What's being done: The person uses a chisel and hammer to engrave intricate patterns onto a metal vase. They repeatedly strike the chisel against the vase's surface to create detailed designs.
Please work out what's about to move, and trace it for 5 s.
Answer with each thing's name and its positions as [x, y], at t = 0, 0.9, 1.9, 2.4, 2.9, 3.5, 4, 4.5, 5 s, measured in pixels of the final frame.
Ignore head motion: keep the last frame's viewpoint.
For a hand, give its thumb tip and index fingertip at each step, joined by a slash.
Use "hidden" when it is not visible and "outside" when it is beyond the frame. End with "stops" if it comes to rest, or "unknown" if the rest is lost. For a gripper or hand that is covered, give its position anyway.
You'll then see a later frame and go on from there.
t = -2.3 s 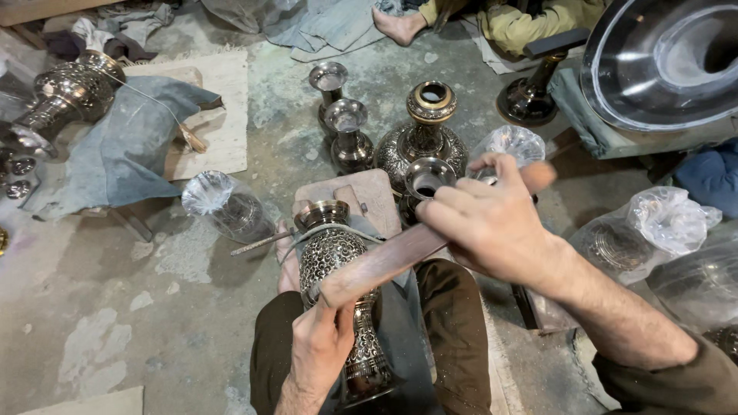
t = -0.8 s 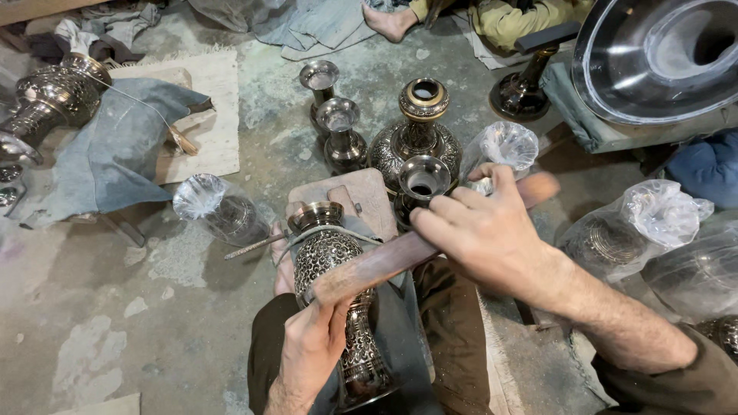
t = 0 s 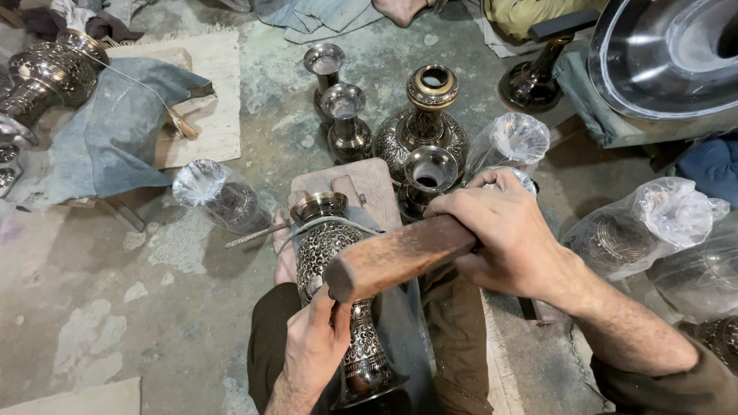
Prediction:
wooden mallet stick: [421, 247] [471, 289] [443, 266] [461, 243] [476, 242] [494, 236] [489, 237] [521, 219] [492, 237]
small metal chisel: [329, 302] [237, 321] [353, 261] [367, 273] [379, 269] [382, 269] stops
left hand: [348, 299]/[336, 278] [254, 314]/[240, 308] [357, 287]/[360, 270] [369, 286]/[380, 267] [374, 288]/[382, 265] [375, 285]/[387, 261] [372, 287]/[384, 262] [376, 286]/[391, 260] [376, 288]/[390, 264]
right hand: [462, 255]/[436, 214] [442, 298]/[454, 288] [467, 290]/[461, 253] [497, 260]/[481, 217] [511, 260]/[492, 216] [510, 255]/[497, 213] [514, 244]/[506, 207] [526, 239]/[512, 203] [518, 232]/[507, 200]

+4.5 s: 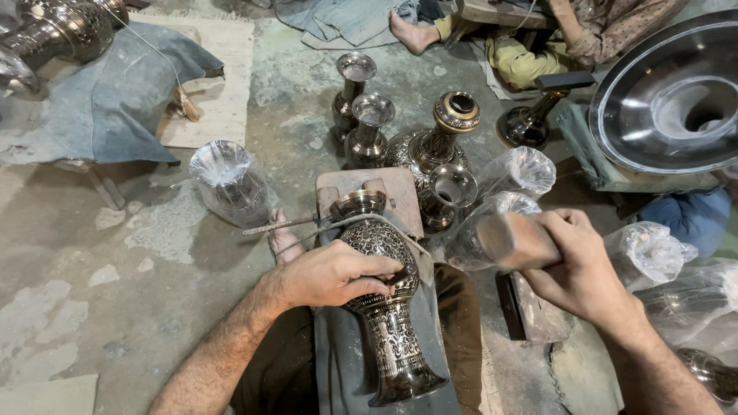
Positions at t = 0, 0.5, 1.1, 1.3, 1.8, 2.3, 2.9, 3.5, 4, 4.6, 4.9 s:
wooden mallet stick: [526, 243] [499, 257] [499, 252] [500, 252] [481, 247] [492, 264] [475, 238] [483, 247] [483, 240] [483, 239] [471, 233]
small metal chisel: [394, 277] [396, 277] [394, 276] [394, 277] [388, 274] [392, 279] [387, 272] [387, 270] [385, 268] stops
left hand: [386, 293]/[402, 269] [386, 295]/[400, 272] [385, 296]/[402, 272] [385, 296]/[403, 273] [381, 292]/[399, 269] [381, 296]/[395, 275] [378, 289]/[390, 260] [376, 288]/[387, 264] stops
right hand: [527, 263]/[521, 227] [522, 255]/[519, 224] [517, 252]/[516, 232] [521, 257]/[516, 229] [505, 277]/[499, 238] [510, 276]/[503, 234] [475, 270]/[481, 244] [500, 264]/[489, 227] [499, 269]/[491, 232] [501, 264]/[491, 226] [499, 249]/[489, 226]

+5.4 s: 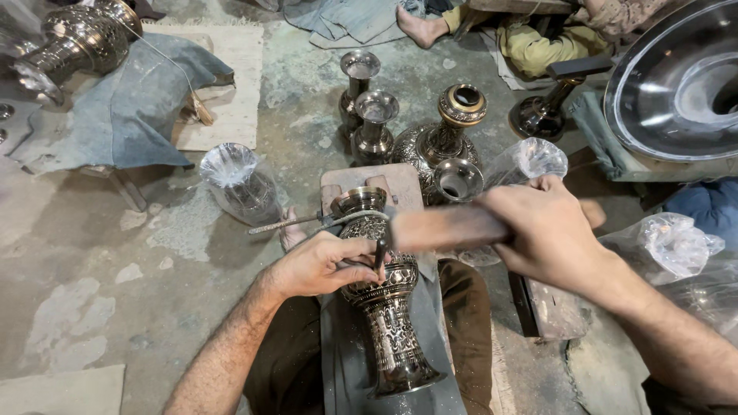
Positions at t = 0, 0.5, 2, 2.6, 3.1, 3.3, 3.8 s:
wooden mallet stick: [475, 225] [462, 191] [457, 190] [463, 235] [462, 233] [465, 236] [482, 234]
small metal chisel: [379, 256] [376, 251] [374, 257] [366, 271] [375, 274] [378, 268] [385, 273]
left hand: [373, 280]/[386, 259] [368, 273]/[382, 250] [368, 277]/[382, 259] [370, 290]/[377, 274] [376, 287]/[380, 271] [377, 287]/[382, 273] [378, 285]/[387, 267]
right hand: [499, 243]/[485, 210] [476, 219]/[477, 195] [481, 228]/[465, 189] [463, 248]/[466, 226] [485, 241]/[470, 213] [495, 244]/[476, 208] [512, 245]/[488, 208]

